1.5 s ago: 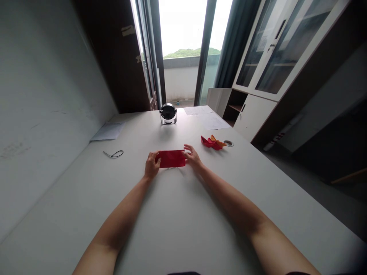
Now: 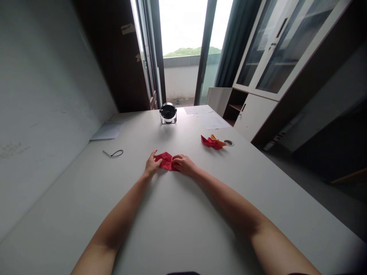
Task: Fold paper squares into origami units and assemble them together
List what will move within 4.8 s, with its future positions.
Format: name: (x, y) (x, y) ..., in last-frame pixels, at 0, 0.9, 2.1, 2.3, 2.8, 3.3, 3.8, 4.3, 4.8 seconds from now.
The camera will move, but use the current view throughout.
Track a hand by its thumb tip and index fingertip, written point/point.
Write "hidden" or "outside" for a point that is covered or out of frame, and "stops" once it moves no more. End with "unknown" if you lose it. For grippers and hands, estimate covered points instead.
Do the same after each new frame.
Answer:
red origami paper: (167, 161) (167, 157) (170, 158) (170, 157) (173, 163) (175, 162) (173, 159) (169, 168) (168, 169)
left hand: (162, 159)/(157, 150) (160, 158)/(154, 147) (164, 158)/(164, 152) (164, 158)/(165, 151) (165, 159)/(167, 154) (169, 162)/(171, 157) (168, 160)/(170, 157) (169, 161)/(171, 162) (167, 159)/(167, 161)
right hand: (175, 166)/(171, 164) (178, 160)/(176, 147) (178, 157)/(177, 156) (178, 157)/(177, 156) (178, 158)/(174, 158) (178, 156)/(178, 157) (178, 156)/(177, 158) (174, 163)/(175, 165) (175, 161)/(179, 166)

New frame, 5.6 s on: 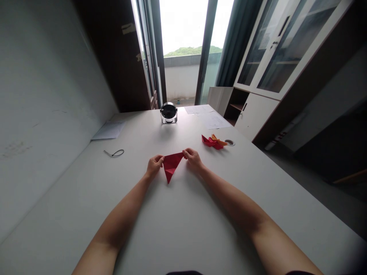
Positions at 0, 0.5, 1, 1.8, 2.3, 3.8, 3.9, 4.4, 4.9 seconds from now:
red origami paper: (171, 165) (168, 151) (172, 152) (168, 149) (175, 158) (166, 162) stops
right hand: (183, 151)/(184, 155) (173, 160)/(173, 153) (174, 162)/(173, 156) (182, 153)/(183, 158) (186, 150)/(184, 149) (184, 152)/(183, 156) (182, 153)/(181, 158) (172, 162)/(172, 165) (173, 161)/(170, 164)

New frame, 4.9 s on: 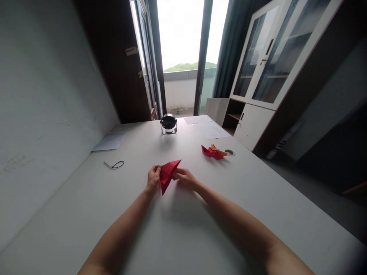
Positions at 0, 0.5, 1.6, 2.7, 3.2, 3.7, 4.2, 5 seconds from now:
red origami paper: (167, 173) (167, 174) (175, 173) (171, 172) (174, 171) (175, 175) (175, 180) (177, 183)
right hand: (173, 173)/(170, 176) (172, 175)/(170, 175) (180, 169)/(179, 169) (181, 168)/(178, 167) (182, 165)/(181, 169) (179, 169)/(177, 165) (177, 170)/(177, 174) (178, 169)/(178, 173)

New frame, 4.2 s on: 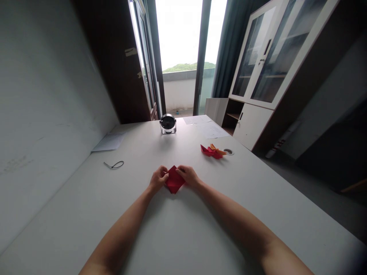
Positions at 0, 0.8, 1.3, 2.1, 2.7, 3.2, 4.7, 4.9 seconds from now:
left hand: (169, 175)/(170, 173) (172, 176)/(173, 177) (166, 169)/(167, 171) (160, 169)/(162, 168) (166, 176)/(170, 170) (165, 178)/(170, 172) (166, 175)/(169, 174) (166, 173)/(168, 174)
right hand: (176, 170)/(177, 173) (178, 168)/(178, 172) (178, 167)/(178, 171) (180, 168)/(183, 173) (175, 174)/(173, 173) (176, 179)/(170, 179) (175, 172)/(176, 174) (175, 175)/(176, 175)

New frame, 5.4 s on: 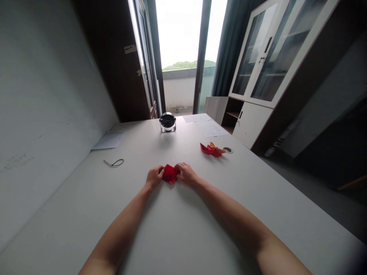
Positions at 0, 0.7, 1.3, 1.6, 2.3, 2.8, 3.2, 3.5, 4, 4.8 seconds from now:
left hand: (164, 170)/(167, 171) (167, 173)/(170, 172) (169, 173)/(168, 176) (166, 171)/(168, 170) (164, 172)/(167, 173) (167, 172)/(170, 168) (166, 174)/(172, 170) (166, 176)/(176, 171) (170, 175)/(176, 172) (170, 176)/(174, 172)
right hand: (178, 175)/(175, 171) (176, 171)/(178, 175) (175, 171)/(177, 176) (176, 173)/(176, 175) (179, 170)/(181, 171) (176, 173)/(173, 169) (175, 174)/(173, 167) (175, 173)/(174, 168) (182, 167)/(180, 166) (180, 170)/(180, 167)

